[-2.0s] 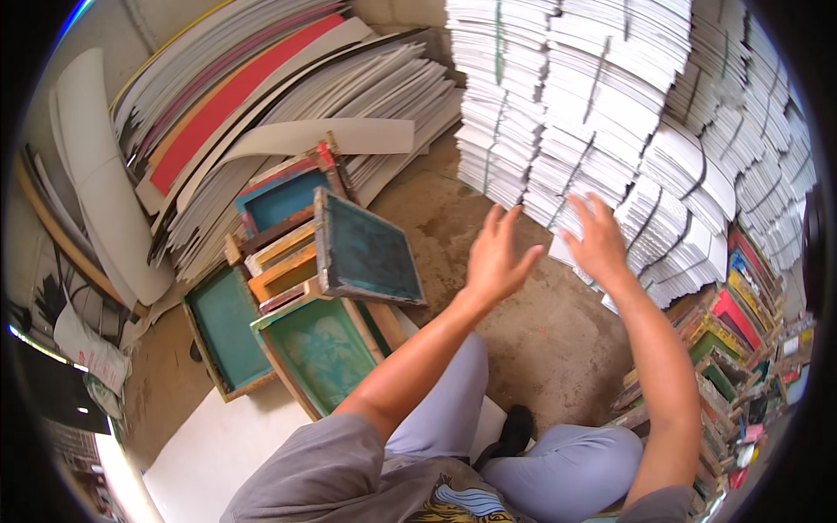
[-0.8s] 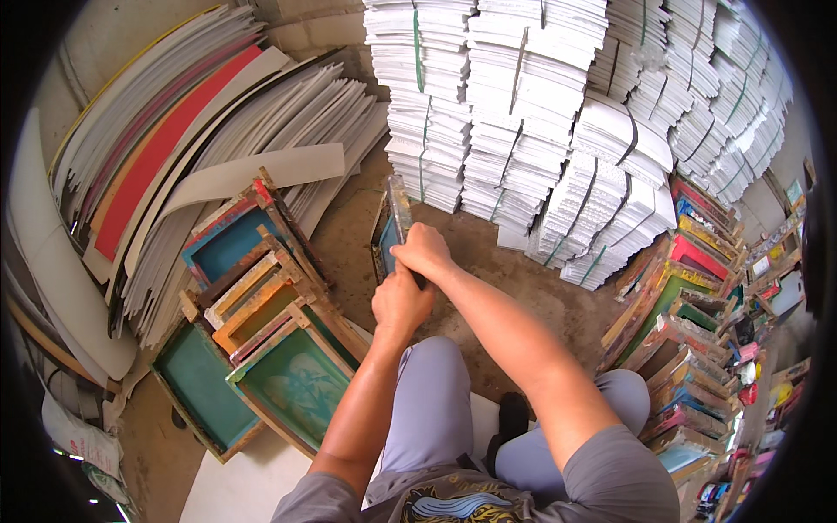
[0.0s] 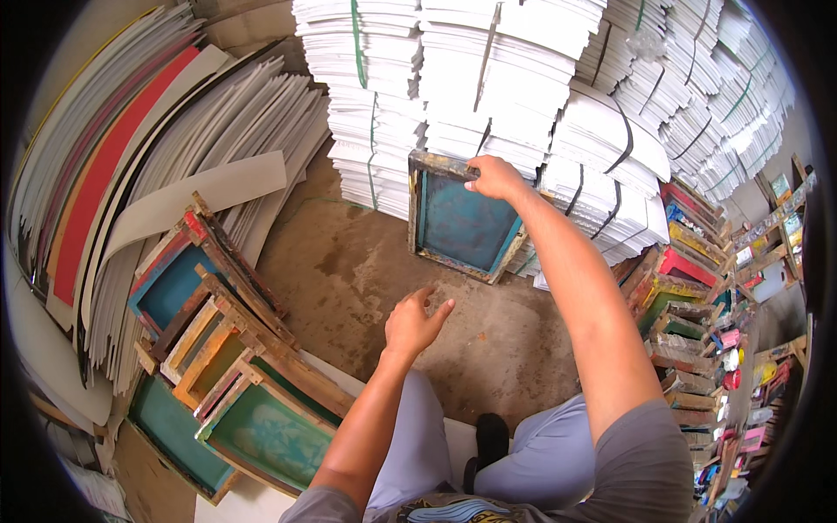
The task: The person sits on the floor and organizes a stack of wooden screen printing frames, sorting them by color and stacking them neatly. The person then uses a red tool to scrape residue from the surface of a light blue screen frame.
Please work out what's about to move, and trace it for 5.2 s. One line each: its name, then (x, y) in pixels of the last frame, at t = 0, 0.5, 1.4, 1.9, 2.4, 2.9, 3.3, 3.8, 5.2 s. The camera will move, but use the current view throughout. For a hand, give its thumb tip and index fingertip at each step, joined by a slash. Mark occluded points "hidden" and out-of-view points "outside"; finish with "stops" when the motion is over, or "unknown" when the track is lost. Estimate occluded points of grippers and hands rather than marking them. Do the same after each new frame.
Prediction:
dark teal screen with blackened frame: (467, 220) (469, 208) (475, 162) stops
green screen frame with pale picture: (271, 435) (271, 435) (271, 435) (277, 438) (261, 440) (374, 313) (454, 241) (461, 227) (460, 219)
left hand: (452, 302)/(429, 289) (430, 308)/(409, 299) (396, 321)/(380, 318) (223, 426)/(205, 430) (207, 440)/(196, 435) (298, 269)/(278, 250) (395, 205)/(384, 193) (411, 193)/(398, 174) (416, 233)/(394, 211)
right hand: (467, 187)/(468, 163) (472, 171)/(469, 149) (452, 198)/(447, 164) (285, 385)/(286, 358) (295, 373)/(303, 365) (469, 254)/(482, 234) (513, 235)/(520, 234) (516, 225)/(525, 224) (498, 257)/(508, 258)

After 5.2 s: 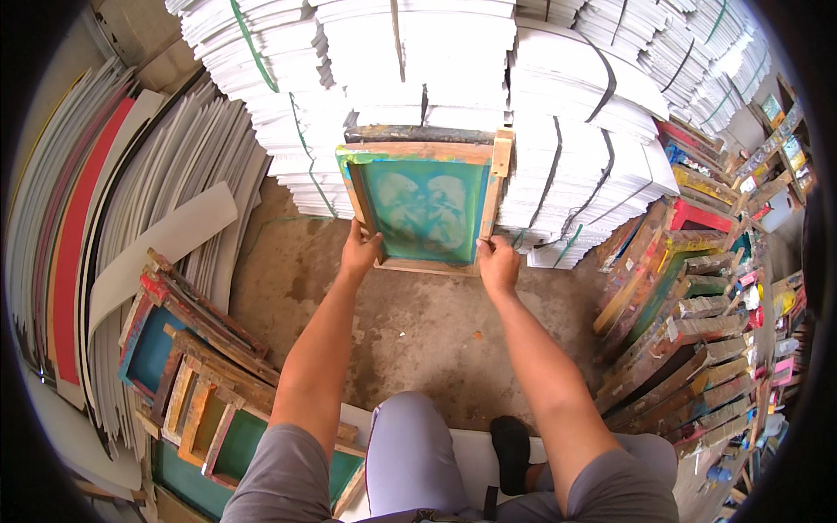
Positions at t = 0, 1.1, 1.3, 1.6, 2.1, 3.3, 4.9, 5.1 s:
green screen frame with pale picture: (424, 209) (420, 213) (422, 214) (421, 213) (415, 157) stops
green screen with pink-edged frame: (249, 445) (249, 445) (249, 445) (249, 445) (249, 445) (236, 411) (421, 237) (409, 180)
left hand: (381, 234)/(353, 215) (381, 243)/(360, 220) (389, 244)/(365, 217) (389, 245)/(359, 214) (370, 283)/(341, 266) (228, 437)/(192, 422) (366, 248)/(341, 229) (337, 305)/(315, 288)
right hand: (479, 242)/(491, 240) (477, 245)/(486, 249) (480, 244)/(488, 247) (478, 242)/(490, 243) (427, 284)/(445, 271) (325, 359)/(327, 328) (473, 259)/(494, 246) (383, 309)/(393, 290)

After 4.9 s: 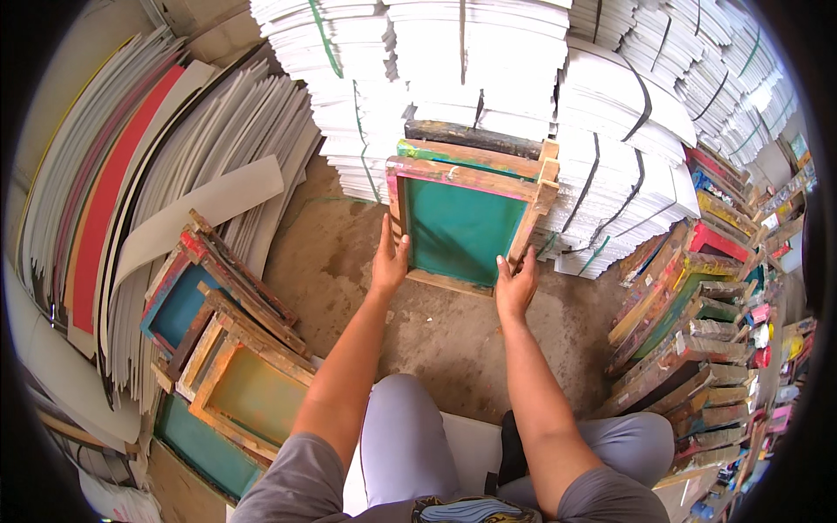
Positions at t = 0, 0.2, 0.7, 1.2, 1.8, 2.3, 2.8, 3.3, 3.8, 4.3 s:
green screen with pink-edged frame: (460, 229) (455, 174) stops
yellow screen frame: (259, 396) (259, 396) (273, 404) (239, 407) (390, 282) (446, 257) (451, 251) (452, 253) (444, 258) (444, 258)
left hand: (405, 236)/(383, 215) (372, 284)/(352, 267) (254, 425)/(236, 431) (230, 443)/(209, 441) (338, 285)/(302, 263) (397, 259)/(368, 236) (400, 253)/(373, 226) (408, 264)/(371, 233) (382, 312)/(360, 295) (261, 378)/(246, 374)
right hand: (503, 257)/(524, 248) (414, 294)/(426, 278) (306, 379)/(310, 346) (300, 381)/(299, 350) (466, 287)/(487, 264) (503, 283)/(522, 267) (506, 279)/(526, 262) (507, 282)/(528, 263) (400, 335)/(406, 312) (297, 370)/(298, 349)

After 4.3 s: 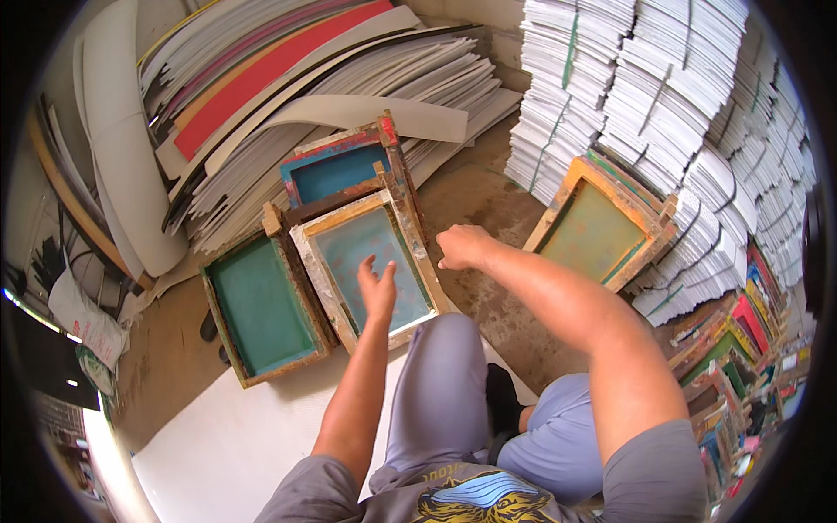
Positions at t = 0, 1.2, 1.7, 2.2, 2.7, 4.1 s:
light blue screen with whitish frame: (369, 271) (395, 257) (568, 247) (586, 256) (585, 252) (604, 218)
brown screen frame: (333, 200) (333, 200) (333, 200) (333, 200) (333, 200) (356, 253)
left hand: (391, 263)/(371, 256) (351, 274)/(325, 272) (525, 238)/(501, 208) (547, 245)/(529, 217) (544, 237)/(527, 218) (334, 278)/(308, 281)
right hand: (444, 265)/(451, 251) (446, 264)/(459, 254) (589, 297)/(604, 293) (602, 304)/(617, 303) (603, 301)/(616, 299) (409, 256)/(419, 244)

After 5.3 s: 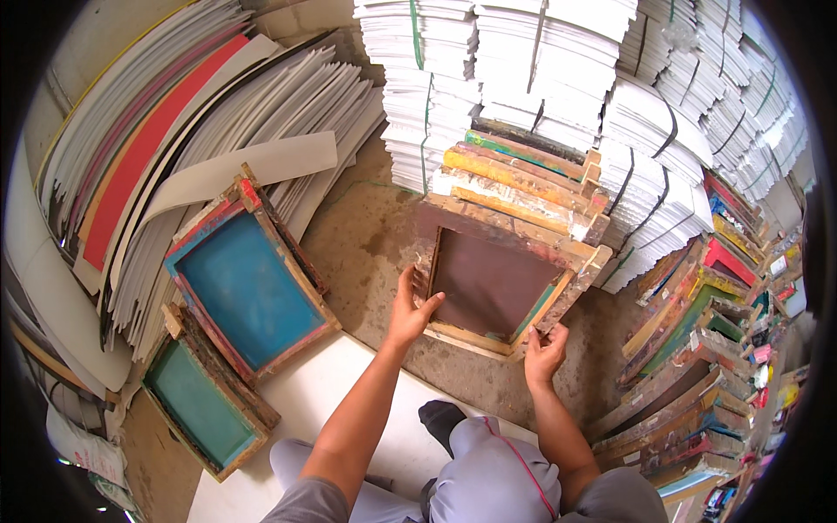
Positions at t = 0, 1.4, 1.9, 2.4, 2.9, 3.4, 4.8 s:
brown screen frame: (494, 281) (496, 274) (493, 270) (498, 269) (490, 264) stops
large blue screen with red and blue frame: (247, 289) (247, 289) (247, 289) (247, 289) (247, 289) (247, 289) (238, 268)
left hand: (441, 293)/(412, 263) (414, 280)/(415, 280) (410, 274)/(419, 276) (416, 267)/(429, 272) (415, 277)/(411, 277) (341, 288)/(346, 286) (183, 286)/(181, 300)
right hand: (533, 328)/(551, 322) (527, 338)/(541, 331) (536, 324)/(550, 316) (538, 318)/(550, 312) (554, 314)/(565, 315) (402, 307)/(410, 281) (269, 224)/(277, 202)

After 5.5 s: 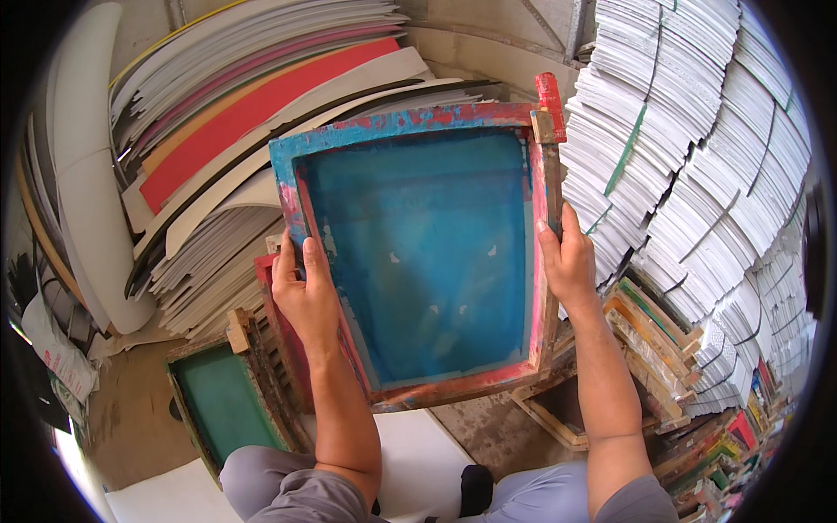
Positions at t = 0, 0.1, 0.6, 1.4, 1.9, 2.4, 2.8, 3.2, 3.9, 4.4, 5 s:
large blue screen with red and blue frame: (418, 255) (426, 251) (495, 263) (548, 260) (552, 251) (558, 253) (551, 256) (555, 254) (569, 251) stops
large red screen frame: (288, 333) (288, 333) (288, 333) (288, 333) (288, 333) (288, 333) (288, 333) (288, 333) (288, 333) (335, 316) (492, 258)
left hand: (311, 240)/(293, 227) (318, 236)/(301, 223) (454, 231)/(425, 208) (510, 228)/(489, 205) (518, 229)/(504, 198) (507, 231)/(499, 218) (500, 233)/(491, 233) (504, 233)/(498, 228) (366, 290)/(343, 279) (294, 330)/(264, 333) (405, 253)/(370, 240)
right hand: (540, 222)/(559, 204) (548, 221)/(568, 201) (559, 265)/(586, 268) (580, 278)/(612, 295) (566, 276)/(603, 296) (558, 290)/(593, 300) (555, 290)/(593, 299) (551, 290)/(592, 298) (404, 308)/(417, 294) (393, 318)/(403, 309) (524, 278)/(542, 269)

